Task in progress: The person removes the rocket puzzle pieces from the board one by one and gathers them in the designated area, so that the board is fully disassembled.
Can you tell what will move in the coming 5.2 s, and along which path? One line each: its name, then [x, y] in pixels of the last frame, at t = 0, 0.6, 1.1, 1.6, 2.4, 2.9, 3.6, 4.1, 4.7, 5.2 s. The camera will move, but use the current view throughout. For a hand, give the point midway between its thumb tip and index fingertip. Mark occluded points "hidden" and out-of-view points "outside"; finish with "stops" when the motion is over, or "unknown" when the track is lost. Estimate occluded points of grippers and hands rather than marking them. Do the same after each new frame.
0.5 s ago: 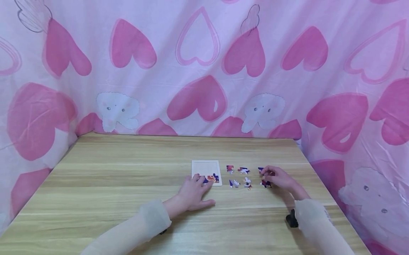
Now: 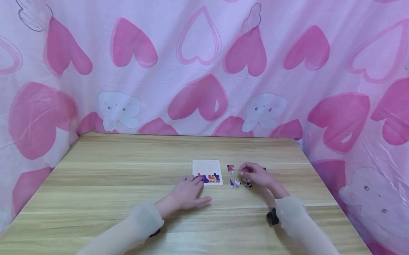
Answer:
right hand: [241, 174] [216, 170] [206, 173] [204, 176] [200, 178] [200, 178] [201, 176] [203, 173] [205, 172] [208, 170]

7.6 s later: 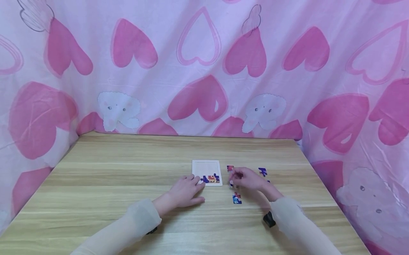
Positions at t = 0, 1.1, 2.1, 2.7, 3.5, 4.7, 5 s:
purple and orange puzzle piece: [208, 179] [207, 179] [207, 179] [220, 181] [252, 198] stops
right hand: [231, 182] [210, 180] [210, 178] [225, 180] [258, 195] [237, 179] [226, 176]

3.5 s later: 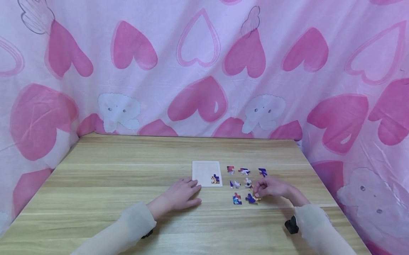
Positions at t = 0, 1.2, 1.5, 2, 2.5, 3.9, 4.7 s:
orange and navy corner puzzle piece: [215, 179] [215, 179] [215, 179] [215, 180] [216, 180] [241, 192] [268, 198]
right hand: [257, 196] [237, 179] [226, 176] [215, 179] [215, 180] [244, 187] [270, 194]

